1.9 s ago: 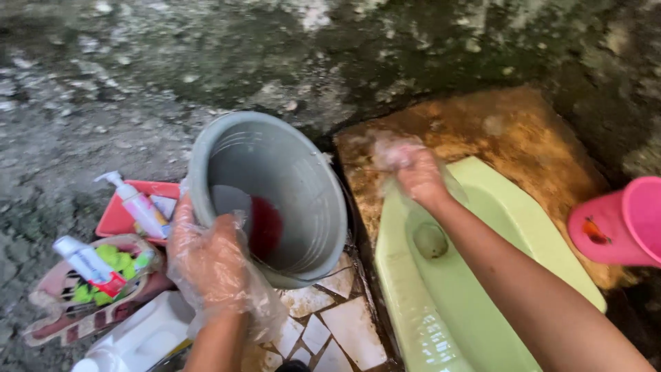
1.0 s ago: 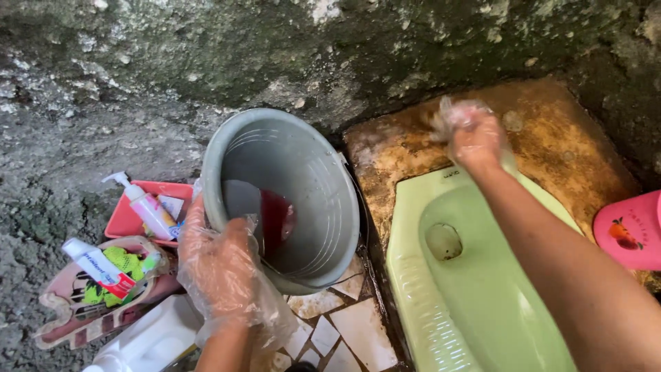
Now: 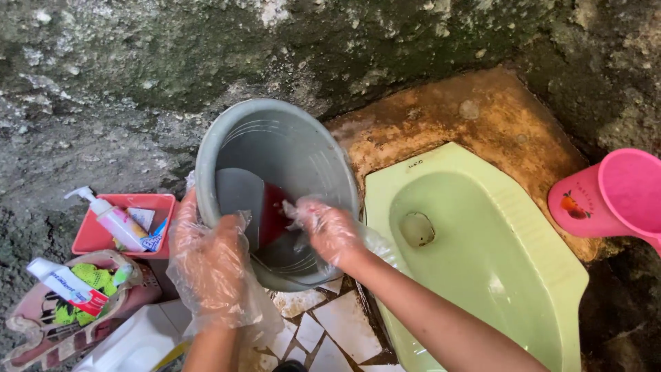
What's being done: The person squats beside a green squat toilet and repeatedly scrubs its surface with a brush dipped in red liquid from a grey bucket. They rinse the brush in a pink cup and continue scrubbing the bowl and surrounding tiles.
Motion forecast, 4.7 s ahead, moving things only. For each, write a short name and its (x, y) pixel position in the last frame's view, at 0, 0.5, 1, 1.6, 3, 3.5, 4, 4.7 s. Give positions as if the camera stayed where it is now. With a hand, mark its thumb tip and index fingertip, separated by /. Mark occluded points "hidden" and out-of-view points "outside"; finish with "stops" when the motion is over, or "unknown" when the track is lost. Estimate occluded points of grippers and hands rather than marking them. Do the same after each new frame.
grey plastic bucket: (277, 193) (276, 191) (272, 190) (271, 190) (234, 205) (232, 213) (257, 204) (262, 189)
small wooden-handled paintbrush: (293, 212) (387, 129) (421, 116) (413, 97) (427, 210) (398, 230) (448, 150) (443, 136)
left hand: (238, 219)/(211, 182) (235, 214)/(208, 177) (234, 214)/(204, 178) (235, 216)/(207, 177) (184, 223)/(157, 183) (179, 231)/(144, 191) (210, 219)/(190, 182) (223, 210)/(203, 177)
right hand: (304, 212)/(295, 208) (423, 131)/(420, 123) (446, 109)/(449, 105) (431, 102)/(423, 98) (466, 229)/(457, 217) (431, 247)/(423, 234) (453, 155)/(448, 153) (442, 135)/(435, 147)

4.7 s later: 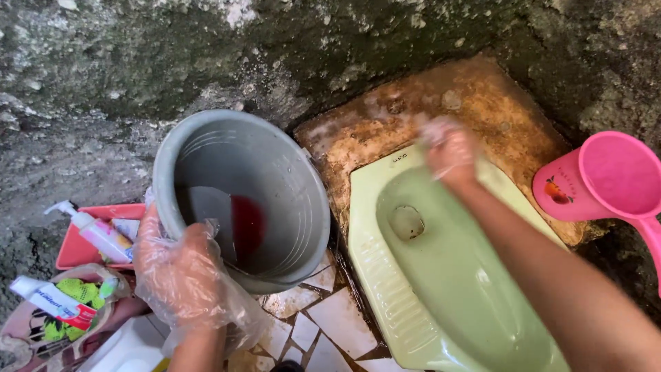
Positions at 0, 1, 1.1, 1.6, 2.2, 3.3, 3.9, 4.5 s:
small wooden-handled paintbrush: (428, 130) (385, 129) (427, 115) (436, 117) (408, 123) (427, 133) (362, 189) (381, 132)
left hand: (203, 226)/(179, 193) (202, 235)/(162, 200) (204, 235)/(160, 199) (206, 236)/(167, 198) (209, 237)/(174, 200) (215, 220)/(188, 196) (208, 228)/(182, 196) (209, 229)/(184, 198)
right hand: (427, 129)/(421, 142) (401, 134)/(392, 132) (430, 119)/(434, 115) (438, 125)/(442, 116) (419, 131)/(418, 125) (424, 145)/(419, 139) (376, 187)/(366, 186) (375, 146)/(368, 140)

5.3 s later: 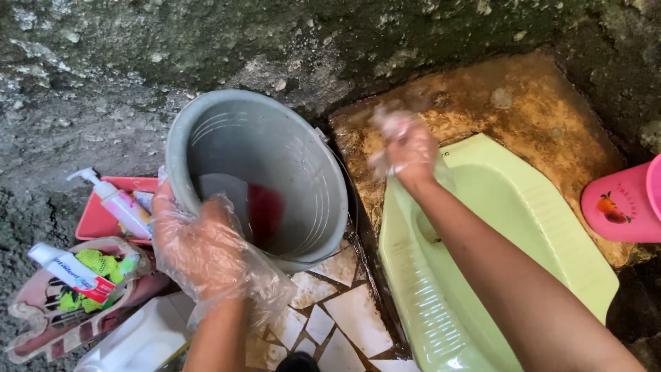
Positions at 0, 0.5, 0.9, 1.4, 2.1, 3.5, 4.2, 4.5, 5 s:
grey plastic bucket: (257, 180) (254, 180) (256, 179) (255, 177) (253, 177) (253, 182) (253, 182) (256, 180) (272, 183)
small wooden-handled paintbrush: (385, 123) (393, 124) (372, 130) (360, 136) (349, 137) (425, 120) (391, 158) (368, 135) (390, 123)
left hand: (220, 200)/(185, 165) (216, 200)/(185, 163) (218, 200)/(186, 162) (220, 196)/(193, 163) (220, 199)/(192, 166) (214, 206)/(189, 169) (215, 205)/(188, 167) (221, 204)/(193, 166) (233, 205)/(213, 174)
right hand: (383, 132)/(384, 129) (402, 126)/(402, 137) (386, 150)/(388, 151) (378, 163)/(386, 159) (371, 160)/(374, 144) (421, 133)/(430, 143) (403, 162)/(402, 151) (386, 145)/(390, 142) (401, 139)/(408, 138)

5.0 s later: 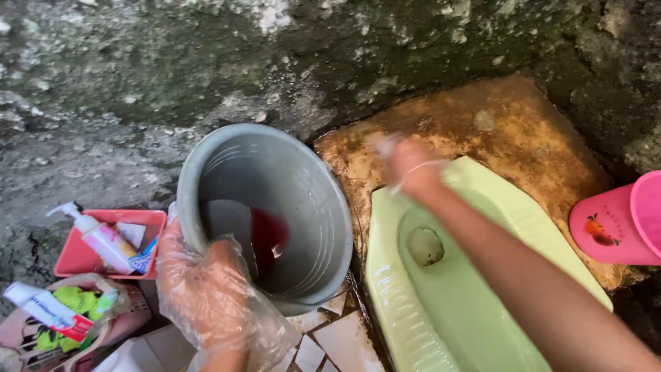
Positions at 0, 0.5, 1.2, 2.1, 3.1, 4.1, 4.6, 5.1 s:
grey plastic bucket: (265, 217) (263, 220) (276, 241) (256, 236) (260, 247) (253, 248) (257, 242) (268, 244)
small wooden-handled paintbrush: (384, 145) (381, 141) (446, 158) (398, 194) (381, 255) (392, 228) (384, 215) (390, 274)
left hand: (225, 243)/(205, 211) (227, 245)/(204, 214) (234, 268)/(207, 237) (211, 255)/(183, 218) (206, 263)/(184, 224) (202, 262)/(179, 220) (209, 254)/(189, 216) (216, 254)/(199, 215)
right hand: (396, 161)/(403, 159) (400, 170)/(403, 157) (444, 165)/(448, 162) (409, 213)/(405, 200) (403, 262)/(402, 250) (414, 243)/(413, 234) (406, 229)/(409, 221) (416, 281)/(408, 269)

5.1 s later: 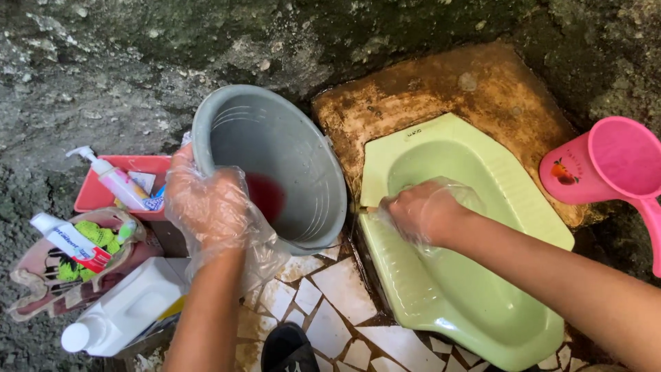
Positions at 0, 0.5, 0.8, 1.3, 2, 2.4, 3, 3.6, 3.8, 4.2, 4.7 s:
grey plastic bucket: (270, 168) (269, 171) (266, 168) (268, 159) (271, 147) (273, 145) (271, 146) (276, 143) (274, 143) (273, 145) (280, 144)
small wooden-handled paintbrush: (377, 211) (386, 144) (365, 163) (376, 151) (442, 116) (413, 122) (384, 117) (407, 92) (404, 91) (398, 94) (415, 96)
left hand: (225, 172)/(209, 138) (226, 173)/(209, 139) (226, 170)/(213, 136) (231, 167)/(213, 131) (236, 165)/(218, 127) (239, 165)/(218, 127) (238, 166)/(218, 131) (246, 164)/(224, 132) stops
right hand: (399, 215)/(393, 207) (397, 152)/(398, 150) (387, 166)/(390, 160) (394, 166)/(387, 152) (437, 120)/(448, 128) (419, 127)/(422, 125) (411, 122)/(417, 121) (407, 113)/(422, 116) (414, 112)/(428, 108) (399, 109)/(419, 106) (446, 107)/(438, 110)

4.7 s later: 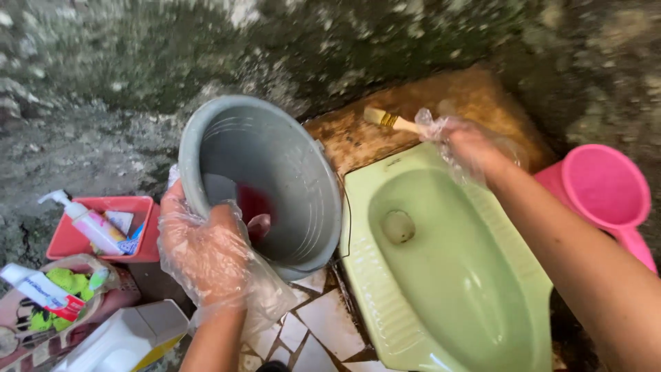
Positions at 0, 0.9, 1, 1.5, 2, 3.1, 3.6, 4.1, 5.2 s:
grey plastic bucket: (261, 187) (501, 206) (512, 208) (492, 195) (498, 198) (487, 189) (483, 188) (482, 205) (368, 327)
small wooden-handled paintbrush: (403, 124) (619, 198) (589, 210) (571, 200) (592, 199) (561, 206) (566, 200) (606, 202) (449, 236)
left hand: (223, 208)/(201, 175) (456, 190)/(443, 146) (463, 193)/(453, 151) (447, 192)/(436, 156) (456, 188)/(448, 154) (452, 177)/(442, 145) (449, 176)/(438, 145) (435, 192)/(423, 147) (293, 310)/(270, 245)
right hand: (434, 134)/(426, 137) (657, 208)/(657, 213) (617, 230)/(627, 228) (583, 225)/(567, 206) (595, 213)/(608, 212) (568, 211)/(578, 210) (582, 189)/(594, 198) (630, 194)/(619, 197) (482, 249)/(474, 232)

